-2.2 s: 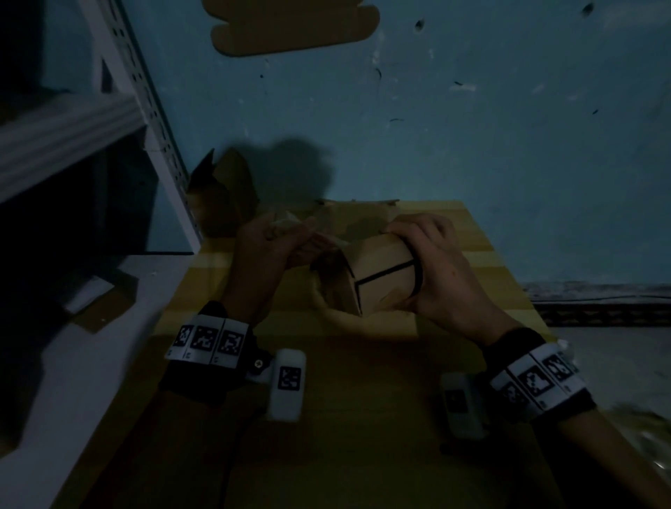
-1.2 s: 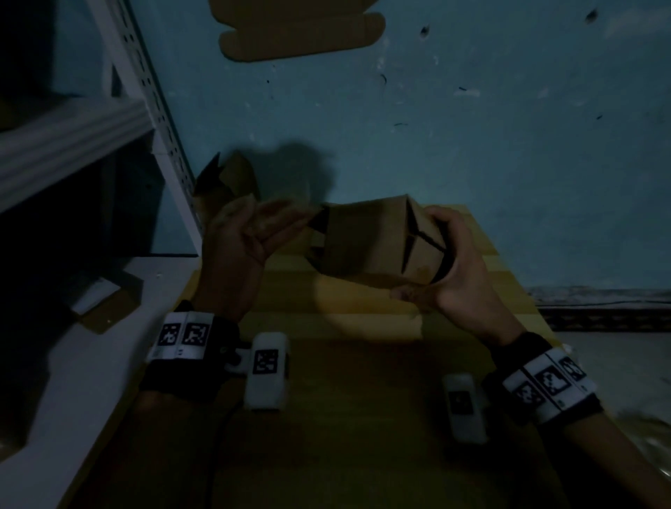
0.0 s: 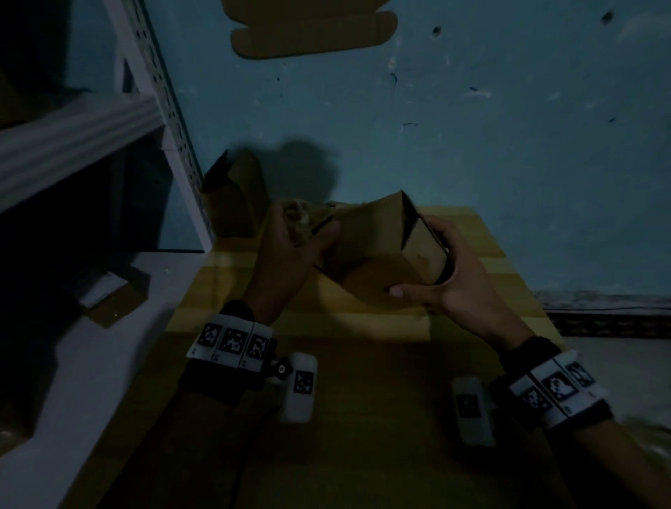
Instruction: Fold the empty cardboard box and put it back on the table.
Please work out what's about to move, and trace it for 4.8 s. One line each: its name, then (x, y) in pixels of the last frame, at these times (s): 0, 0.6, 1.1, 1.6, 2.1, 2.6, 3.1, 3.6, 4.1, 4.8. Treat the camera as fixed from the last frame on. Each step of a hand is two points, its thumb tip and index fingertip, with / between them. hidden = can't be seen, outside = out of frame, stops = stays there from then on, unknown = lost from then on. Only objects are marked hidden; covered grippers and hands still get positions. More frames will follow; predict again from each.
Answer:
brown cardboard box: (380, 247) (373, 278) (350, 282) (366, 287) stops
crumpled clear tape: (302, 217) (289, 209) (261, 195) (403, 243) (446, 233) (444, 271) (452, 264) (488, 253) (486, 286) (499, 287)
left hand: (333, 221)/(310, 205) (297, 220)/(301, 199) (253, 193)/(269, 187) (381, 265)/(370, 197) (380, 267)/(370, 212) (340, 236)/(328, 209) (334, 234)/(324, 212) (330, 234)/(324, 216) (330, 234)/(323, 215) (320, 235)/(307, 218)
right hand: (394, 290)/(414, 221) (401, 258)/(404, 252) (390, 269)/(387, 284) (394, 259)/(386, 265) (450, 249)/(457, 228) (461, 283)/(455, 275) (465, 288)/(477, 267) (505, 270)/(515, 252) (487, 286)/(502, 291) (492, 252)/(498, 245)

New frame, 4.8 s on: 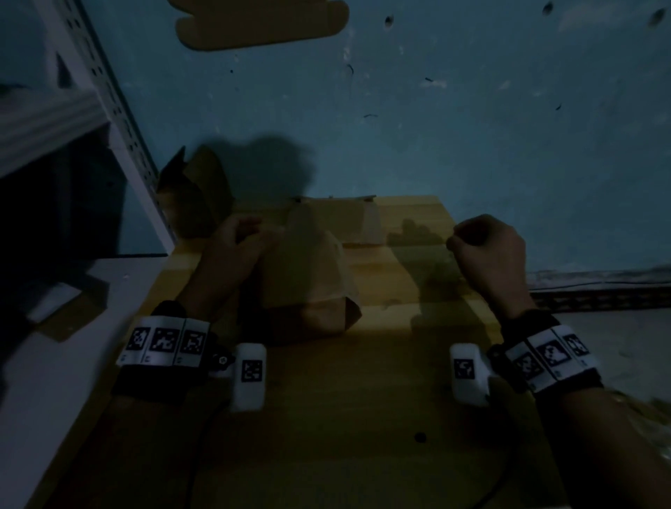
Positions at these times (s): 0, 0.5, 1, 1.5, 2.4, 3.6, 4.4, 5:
brown cardboard box: (304, 279) (300, 279) (309, 277) (316, 255) (336, 250) (330, 242) (317, 238) (326, 230)
left hand: (278, 231)/(265, 214) (308, 303)/(284, 219) (317, 294)/(291, 221) (314, 292)/(296, 218) (324, 273)/(303, 202) (289, 228)/(278, 205) (261, 210)/(253, 211) (262, 201)/(266, 204)
right hand: (449, 239)/(455, 231) (367, 270)/(369, 251) (362, 296)/(361, 247) (371, 271)/(377, 220) (386, 259)/(392, 230) (381, 243)/(383, 244) (394, 236)/(375, 238) (394, 232)/(377, 236)

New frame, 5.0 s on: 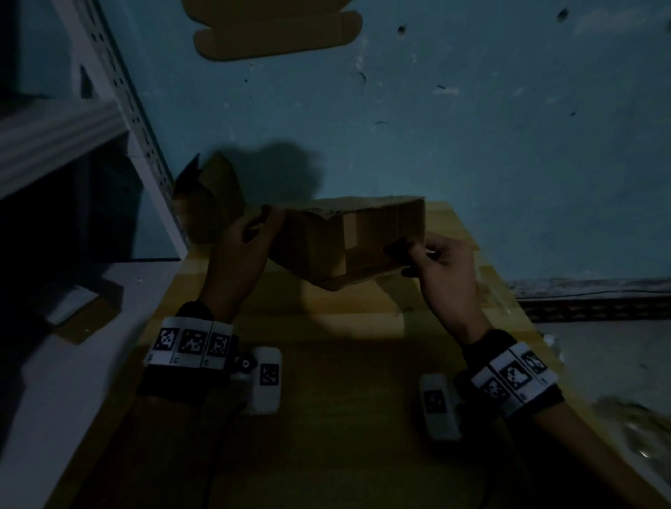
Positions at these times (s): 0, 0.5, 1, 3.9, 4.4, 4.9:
brown cardboard box: (346, 239) (333, 218) (324, 238) (355, 230) (365, 244) (357, 242)
left hand: (277, 208)/(281, 211) (318, 236)/(291, 200) (303, 243)/(283, 215) (301, 262)/(303, 232) (330, 255)/(321, 235) (327, 253)/(302, 225)
right hand: (408, 239)/(390, 243) (385, 256)/(389, 224) (396, 237)/(386, 239) (417, 223)/(389, 228) (399, 235)/(386, 226) (390, 252)/(386, 236)

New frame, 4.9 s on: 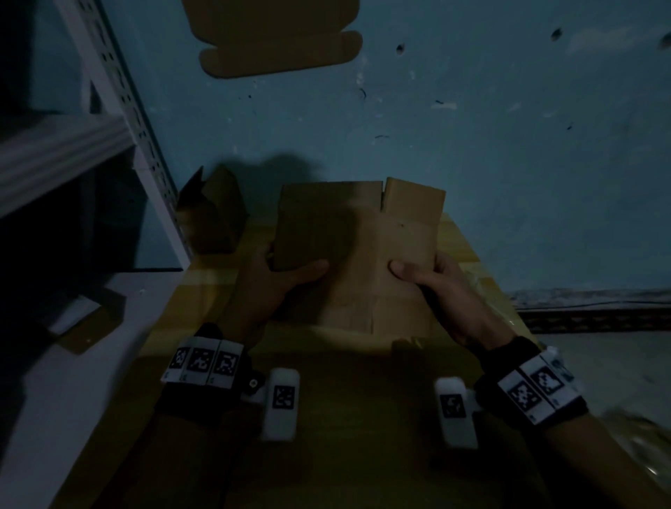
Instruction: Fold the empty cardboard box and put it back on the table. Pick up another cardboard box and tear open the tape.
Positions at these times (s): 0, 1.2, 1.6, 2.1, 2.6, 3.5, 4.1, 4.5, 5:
brown cardboard box: (356, 255) (347, 253) (340, 244) (336, 235) (345, 195) (322, 246) (303, 234) (295, 228) (295, 228)
left hand: (327, 266)/(303, 238) (309, 267)/(308, 242) (293, 246)/(291, 231) (314, 262)/(317, 248) (333, 294)/(328, 288) (221, 258)/(220, 254) (165, 249)/(170, 250) (136, 252)/(142, 251) (90, 268)/(94, 262)
right hand: (389, 265)/(385, 248) (399, 257)/(386, 255) (412, 241)/(388, 248) (372, 277)/(366, 283) (390, 279)/(403, 259) (376, 280)/(381, 273) (371, 264)/(365, 264) (380, 240)/(389, 254) (224, 223)/(227, 209)

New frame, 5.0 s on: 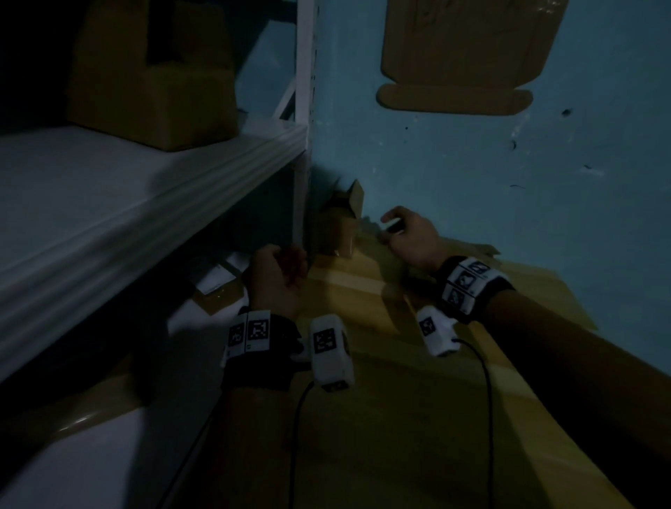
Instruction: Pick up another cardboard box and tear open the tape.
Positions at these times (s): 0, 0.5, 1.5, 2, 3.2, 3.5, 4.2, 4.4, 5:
small taped cardboard box: (341, 220) (343, 217) (492, 269) (512, 320) (515, 320) (510, 318) (488, 317) (476, 316) (493, 321)
left hand: (282, 250)/(292, 247) (270, 251)/(278, 246) (385, 278)/(400, 285) (447, 282)/(458, 297) (466, 304)/(465, 295) (459, 296)/(457, 291) (441, 289)/(448, 292) (435, 280)/(448, 286) (467, 303)/(469, 291)
right hand: (378, 236)/(380, 224) (330, 230)/(343, 225) (552, 308)/(548, 286) (625, 342)/(575, 331) (595, 342)/(560, 318) (583, 341)/(549, 319) (554, 347)/(542, 335) (535, 343)/(522, 327) (580, 312)/(542, 316)

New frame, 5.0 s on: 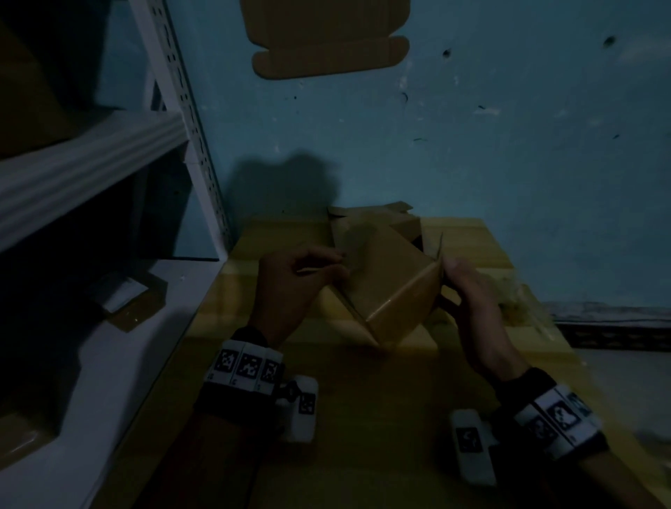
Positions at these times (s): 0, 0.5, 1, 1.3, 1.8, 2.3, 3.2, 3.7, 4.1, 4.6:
left hand: (343, 270)/(340, 258) (336, 257)/(331, 244) (339, 264)/(341, 250) (353, 262)/(352, 254) (359, 274)/(362, 273) (365, 266)/(360, 266) (377, 275)/(366, 259) (373, 267)/(367, 262) (374, 269)/(367, 272) (374, 266)/(361, 272)
right hand: (450, 257)/(427, 267) (437, 263)/(432, 279) (455, 256)/(419, 259) (438, 282)/(416, 271) (405, 293)/(402, 271) (404, 290)/(400, 273) (403, 289)/(398, 275) (399, 286)/(396, 278) stops

